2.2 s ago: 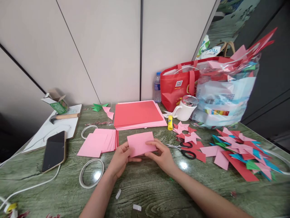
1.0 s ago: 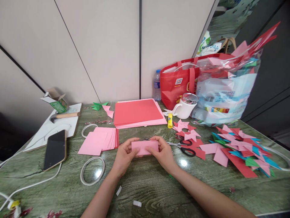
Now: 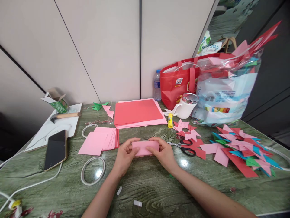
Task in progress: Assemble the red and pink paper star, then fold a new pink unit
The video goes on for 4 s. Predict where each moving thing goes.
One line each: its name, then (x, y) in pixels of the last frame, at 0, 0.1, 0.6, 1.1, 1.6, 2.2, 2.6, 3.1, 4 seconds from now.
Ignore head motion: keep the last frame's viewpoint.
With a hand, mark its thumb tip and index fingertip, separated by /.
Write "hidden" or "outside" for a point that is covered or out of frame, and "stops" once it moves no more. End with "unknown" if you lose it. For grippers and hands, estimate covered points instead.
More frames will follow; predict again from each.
right hand: (147, 148)/(149, 142) (147, 148)/(149, 142) (147, 147)/(149, 141) (147, 147)/(150, 141) (148, 146)/(152, 143) (150, 143)/(150, 144) (149, 144)/(149, 145) (149, 144)/(149, 145) (144, 154)/(146, 142)

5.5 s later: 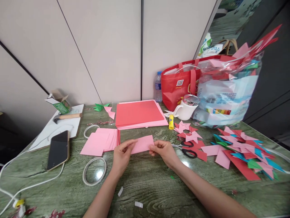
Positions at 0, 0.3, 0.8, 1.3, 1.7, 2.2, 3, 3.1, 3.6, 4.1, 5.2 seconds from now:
pink square paper sheet: (142, 145) (146, 150) (146, 150) (146, 150) (148, 148) (142, 141) (146, 146) (146, 145) (146, 146) (145, 146) (141, 144)
red paper offcut: (198, 151) (198, 151) (198, 151) (198, 151) (198, 151) (190, 148) (196, 147) (195, 146) (193, 145) (192, 145) (250, 41)
left hand: (136, 144)/(137, 142) (140, 147)/(143, 147) (147, 154)/(143, 143) (149, 156)/(147, 151) (147, 153)/(147, 152) (142, 147)/(142, 148) (145, 149)/(144, 150) (145, 149)/(144, 150) (146, 150)/(145, 151) (145, 149)/(144, 150) (140, 147)/(140, 148)
right hand: (149, 146)/(150, 148) (149, 149)/(150, 138) (149, 147)/(151, 144) (149, 147)/(150, 144) (150, 146)/(152, 143) (188, 145)/(187, 145) (197, 149)/(191, 140) (196, 149)/(192, 139) (196, 148)/(194, 143) (197, 148)/(195, 144) (270, 43)/(257, 43)

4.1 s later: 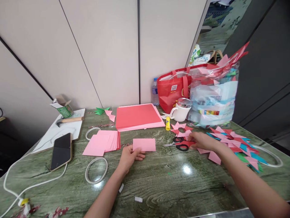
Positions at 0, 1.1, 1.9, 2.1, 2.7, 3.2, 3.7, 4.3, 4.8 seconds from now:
pink square paper sheet: (144, 145) (140, 143) (138, 141) (139, 141) (144, 143) stops
red paper offcut: (187, 144) (227, 54) hidden hidden hidden hidden hidden hidden hidden
left hand: (144, 147)/(143, 149) (139, 145)/(139, 147) (137, 143)/(137, 146) (138, 143)/(138, 146) (90, 136)/(83, 131) (74, 140)/(52, 146) (76, 138)/(50, 143) (74, 138)/(43, 144) (121, 133)/(119, 128)
right hand: (192, 146)/(190, 143) (242, 55)/(233, 55) (196, 69)/(207, 67) (179, 91)/(179, 93) (149, 145)/(151, 145) stops

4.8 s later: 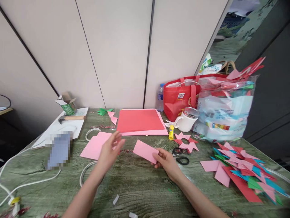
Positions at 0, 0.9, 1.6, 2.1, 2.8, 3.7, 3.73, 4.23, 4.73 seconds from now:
pink square paper sheet: (146, 151) (146, 157) (149, 157) (150, 159) (147, 156) (148, 156) (147, 156) (136, 145) (142, 150)
left hand: (122, 138)/(120, 132) (143, 158)/(143, 155) (146, 159)/(145, 155) (150, 165)/(150, 160) (146, 162)/(145, 154) (143, 163)/(145, 155) (143, 162)/(145, 154) (131, 147)/(133, 144) (137, 151)/(128, 135)
right hand: (152, 154)/(151, 153) (151, 157)/(153, 154) (152, 159)/(155, 150) (150, 164)/(151, 157) (157, 165)/(150, 156) (153, 161)/(150, 158) (153, 161)/(151, 158) outside/(111, 209) (159, 160)/(159, 157)

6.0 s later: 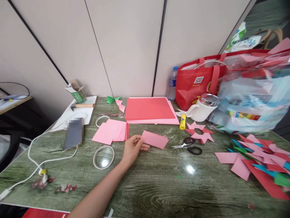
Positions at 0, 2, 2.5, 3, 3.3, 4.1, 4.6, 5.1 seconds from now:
left hand: (148, 138)/(145, 140) (146, 141)/(144, 134) (145, 141)/(145, 136) (147, 139)/(145, 140) (144, 136)/(142, 139) (152, 141)/(153, 140) (156, 147)/(156, 136) (155, 146)/(156, 140)

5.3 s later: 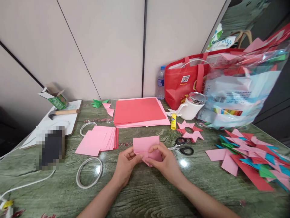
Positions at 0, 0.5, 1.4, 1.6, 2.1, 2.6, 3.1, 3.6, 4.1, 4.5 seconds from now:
pink square paper sheet: (147, 150) (147, 149) (146, 146) (148, 147) (148, 147) (145, 145) (144, 143) (146, 145) stops
left hand: (145, 154)/(146, 147) (144, 152)/(144, 146) (142, 156)/(145, 154) (142, 156)/(144, 155) (142, 158)/(146, 154) (139, 160)/(143, 152) (136, 159)/(142, 150) (135, 163)/(143, 154) (139, 165)/(145, 156) (139, 166)/(145, 156)
right hand: (146, 157)/(149, 152) (147, 157)/(147, 153) (151, 155)/(148, 147) (160, 152)/(156, 147) (168, 146)/(161, 145) (149, 161)/(142, 155) (149, 159)/(142, 153) (151, 161)/(143, 155) (151, 161)/(144, 155) (152, 160)/(144, 153)

